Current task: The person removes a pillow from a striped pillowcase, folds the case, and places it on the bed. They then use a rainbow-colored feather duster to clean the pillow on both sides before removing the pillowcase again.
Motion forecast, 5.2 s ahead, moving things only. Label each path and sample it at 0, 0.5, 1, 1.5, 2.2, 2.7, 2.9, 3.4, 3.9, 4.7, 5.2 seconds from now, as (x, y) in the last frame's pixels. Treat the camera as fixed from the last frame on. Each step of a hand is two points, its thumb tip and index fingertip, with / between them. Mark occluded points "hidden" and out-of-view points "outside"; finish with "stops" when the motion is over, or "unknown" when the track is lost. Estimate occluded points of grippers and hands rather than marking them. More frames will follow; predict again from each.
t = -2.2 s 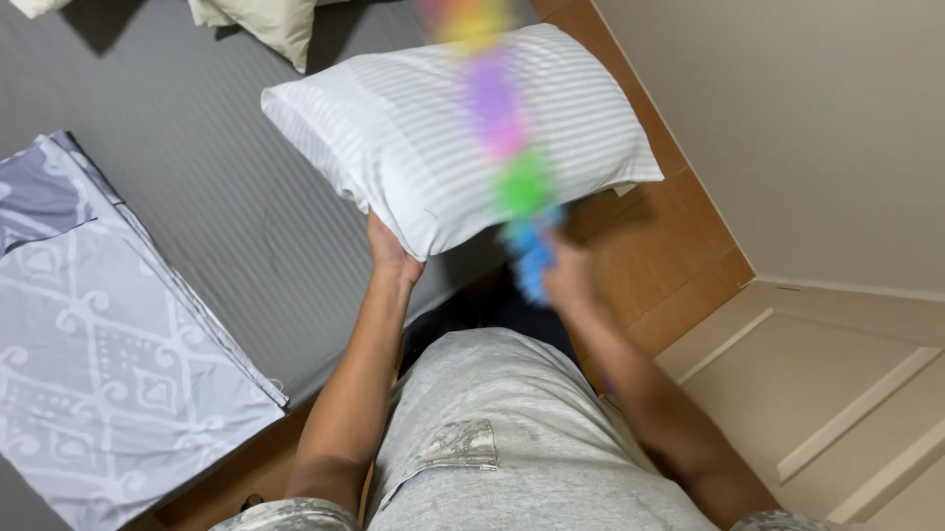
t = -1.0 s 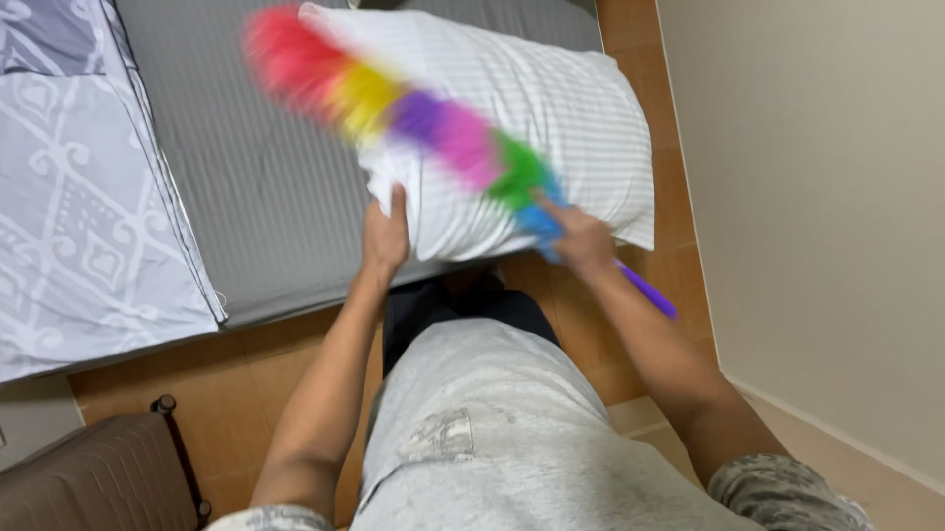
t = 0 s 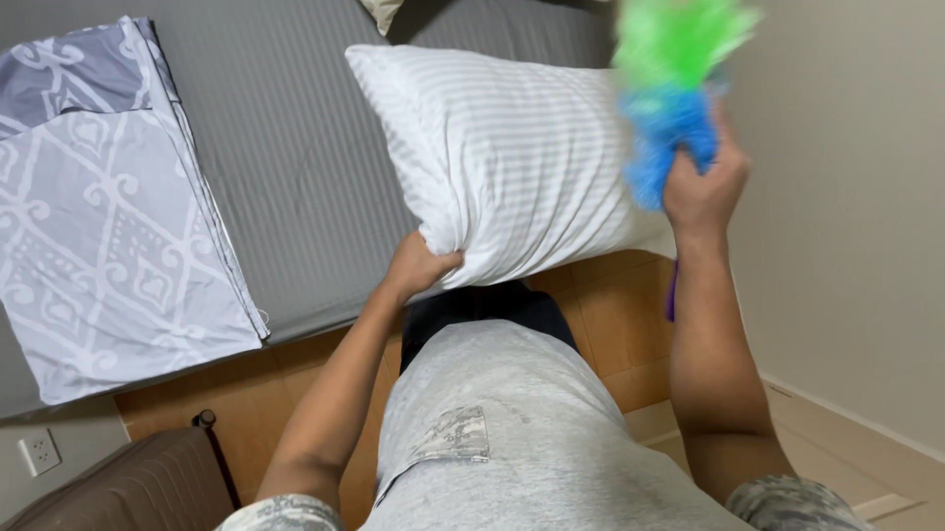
rainbow feather duster: (676, 96) (660, 169) (568, 200) (592, 192) (801, 197) (687, 164) (522, 168) (523, 145) (572, 175) (408, 169) (627, 187)
white striped pillowcase: (509, 162) (531, 166) (537, 175) (532, 160) (559, 156) (541, 154) (561, 141) (568, 144) (533, 156) (550, 145) (544, 155)
left hand: (462, 254)/(451, 232) (441, 184)/(461, 200) (441, 181)/(458, 194) (419, 177)/(433, 187) (404, 174)/(415, 168) (407, 175)/(424, 168) (413, 153)/(436, 143) (403, 163)/(422, 151) (420, 157)/(443, 150) (405, 150)/(432, 141) (401, 159)/(429, 147)
right hand: (673, 146)/(674, 110) (615, 261)/(627, 223) (600, 285)/(605, 254) (604, 298)/(609, 267) (767, 246)/(779, 236) (678, 249)/(689, 212) (596, 284)/(579, 246) (575, 292)/(563, 250) (610, 289)/(605, 253) (543, 279)/(530, 242) (599, 300)/(611, 271)

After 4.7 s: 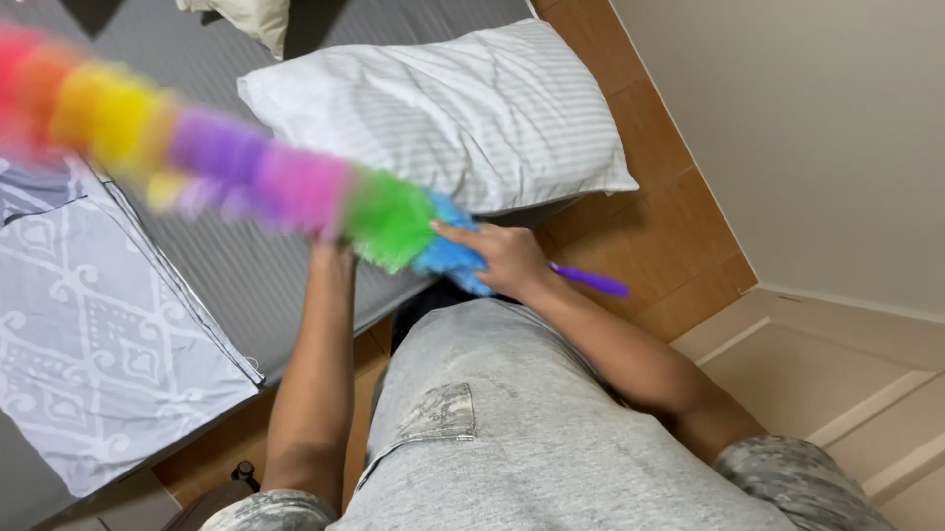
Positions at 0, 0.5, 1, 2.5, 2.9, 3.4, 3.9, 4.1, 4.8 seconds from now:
rainbow feather duster: (307, 189) (523, 146) (676, 174) (555, 36) (428, 75) (303, 186) (432, 40) (289, 179) (446, 156)
white striped pillowcase: (443, 121) (443, 133) (467, 142) (469, 168) (453, 186) (459, 177) (442, 174) (448, 169) (385, 163)
left hand: (307, 173)/(332, 156) (308, 183)/(333, 163) (351, 214)/(375, 199) (437, 267)/(410, 278) (371, 319)/(366, 318) (351, 229)/(342, 236) (328, 244)/(340, 256) (345, 262)/(343, 275) (266, 193)/(297, 171)
right hand: (478, 248)/(450, 217) (544, 250)/(545, 219) (640, 230)/(646, 211) (570, 154)/(566, 139) (530, 173)/(519, 155) (431, 243)/(407, 219) (543, 126)/(550, 131) (420, 245)/(396, 220) (543, 268)/(536, 238)

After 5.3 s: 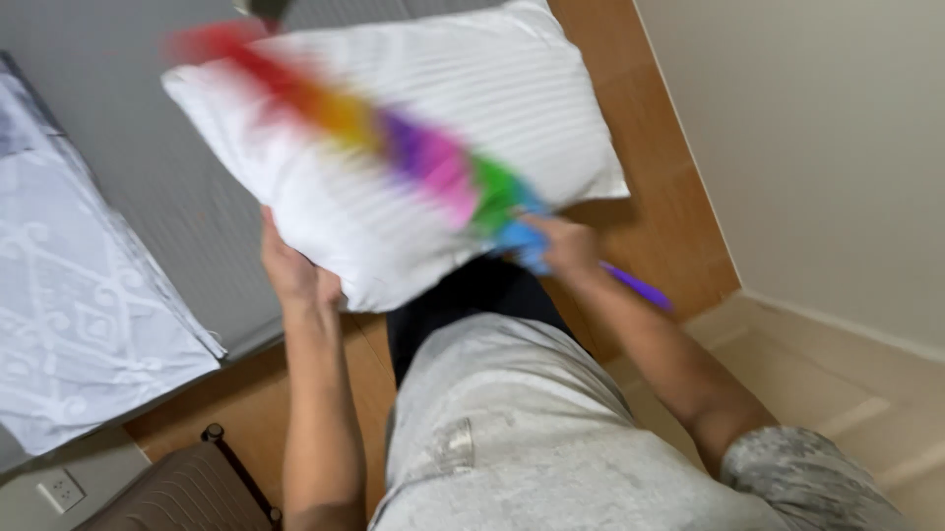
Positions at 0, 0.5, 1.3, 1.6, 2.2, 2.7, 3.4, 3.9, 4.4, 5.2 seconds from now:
rainbow feather duster: (436, 165) (379, 116) (148, 188) outside stops
white striped pillowcase: (413, 133) (442, 188) (371, 218) (366, 224) (263, 239) (73, 287) (142, 258) (147, 267) (163, 262) (162, 279)
cream pillow: hidden hidden hidden hidden (239, 259) (65, 228) (89, 177) (107, 138) (264, 194) (268, 195)
left hand: (273, 207)/(308, 188) (318, 255)/(353, 232) (315, 297)/(318, 297) (314, 299)/(332, 297) (259, 330)/(272, 304) (124, 373)/outside (81, 158)/(60, 139) (109, 146)/(116, 151) (120, 140)/(108, 137) (65, 124)/(33, 116)
right hand: (535, 240)/(527, 217) (524, 183)/(491, 149) (423, 143)/(412, 110) (337, 143)/(336, 126) (262, 223)/(258, 225) (130, 114)/(181, 103) (157, 209)/(163, 171) (192, 231)/(149, 222) (205, 273)/(218, 253) (84, 269)/(112, 225)

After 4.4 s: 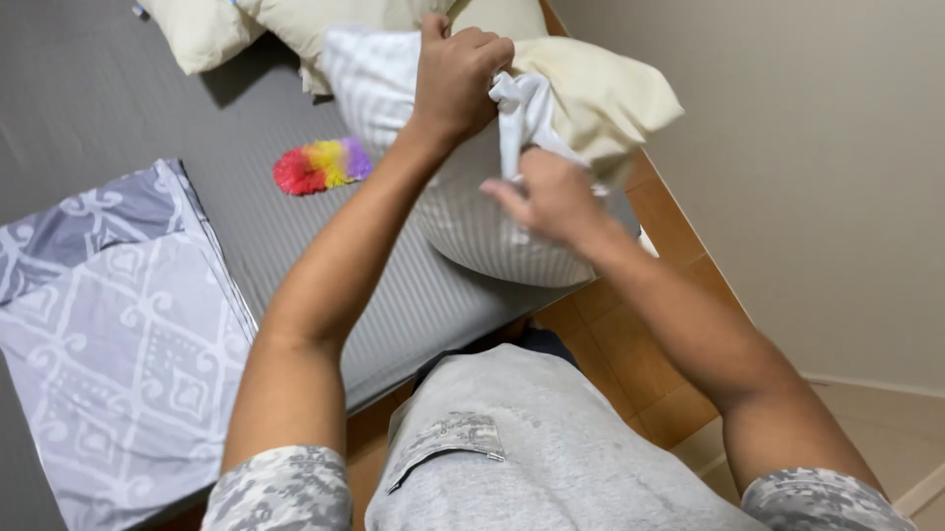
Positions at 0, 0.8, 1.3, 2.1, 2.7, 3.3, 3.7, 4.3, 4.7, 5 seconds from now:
white striped pillowcase: (480, 184) (519, 165) (542, 173) (560, 222) (540, 240) (495, 195) (509, 219) (534, 225) (529, 204) (529, 230)
cream pillow: (598, 100) (666, 49) (633, 79) (626, 124) (522, 130) (497, 114) (524, 123) (452, 117) (426, 153) (421, 206)
left hand: (492, 81)/(491, 75) (492, 50)/(467, 52) (465, 72)/(459, 78) (516, 237)/(505, 214) (559, 268)/(542, 252) (548, 267)/(548, 231) (565, 293)/(564, 247) (602, 95)/(589, 76) (489, 144)/(465, 162) (388, 235)/(383, 246)
right hand: (515, 189)/(529, 171) (514, 122)/(541, 90) (493, 193)/(509, 175) (551, 32)/(594, 43) (619, 130)/(647, 88) (567, 173)/(565, 184) (608, 178)/(596, 181) (613, 178)/(591, 173) (564, 151)/(552, 163) (541, 223)/(540, 230)

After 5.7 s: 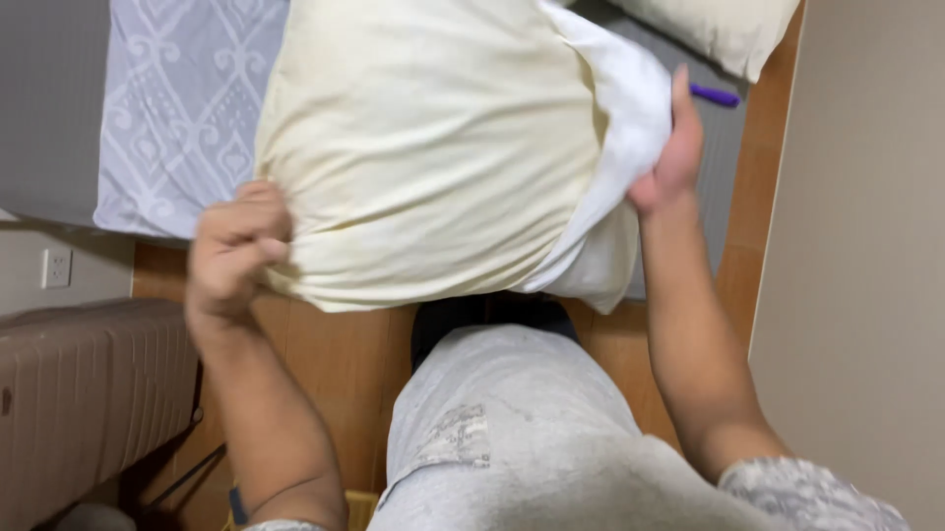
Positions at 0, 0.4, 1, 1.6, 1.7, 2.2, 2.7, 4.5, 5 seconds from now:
white striped pillowcase: (617, 155) (627, 148) (683, 218) (772, 142) (706, 148) (659, 196) (667, 186) (700, 211) (570, 207)
cream pillow: (428, 155) (444, 136) (526, 155) (493, 57) (491, 99) (509, 178) (499, 180) outside outside
left hand: (292, 248)/(279, 245) (510, 79)/outside (424, 87)/(413, 94) (335, 68)/(350, 46) (375, 149)/(382, 150) (523, 244)/(519, 200) (506, 271)/(506, 222) outside (536, 149)/(529, 130)
right hand: (665, 73)/(602, 64) (579, 237)/(566, 222) (714, 194)/(714, 195) (717, 195)/(709, 185) (627, 246)/(623, 239) (661, 198)/(657, 208) (633, 127)/(639, 133) (778, 279)/(766, 241) (548, 199)/(542, 170)

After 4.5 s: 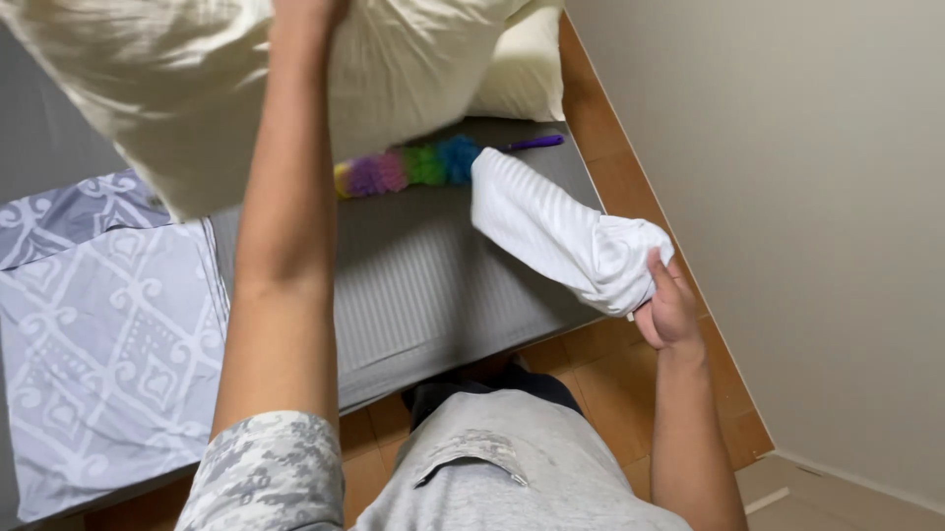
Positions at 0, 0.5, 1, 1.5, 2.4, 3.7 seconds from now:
white striped pillowcase: (576, 236) (490, 284) (412, 307) (421, 325) (430, 278) (401, 234)
cream pillow: (251, 89) (256, 158) (201, 285) (189, 240) (279, 176) (279, 176)
left hand: (389, 11)/(379, 9) (441, 258)/(428, 248) (285, 201)/(273, 194) (269, 254)/(279, 252) (412, 268)/(398, 244) (293, 250)/(251, 221)
right hand: (652, 252)/(629, 231) (470, 289)/(454, 270) (421, 356)/(418, 324) (454, 354)/(459, 337) (417, 327)/(402, 277) (514, 190)/(503, 195)

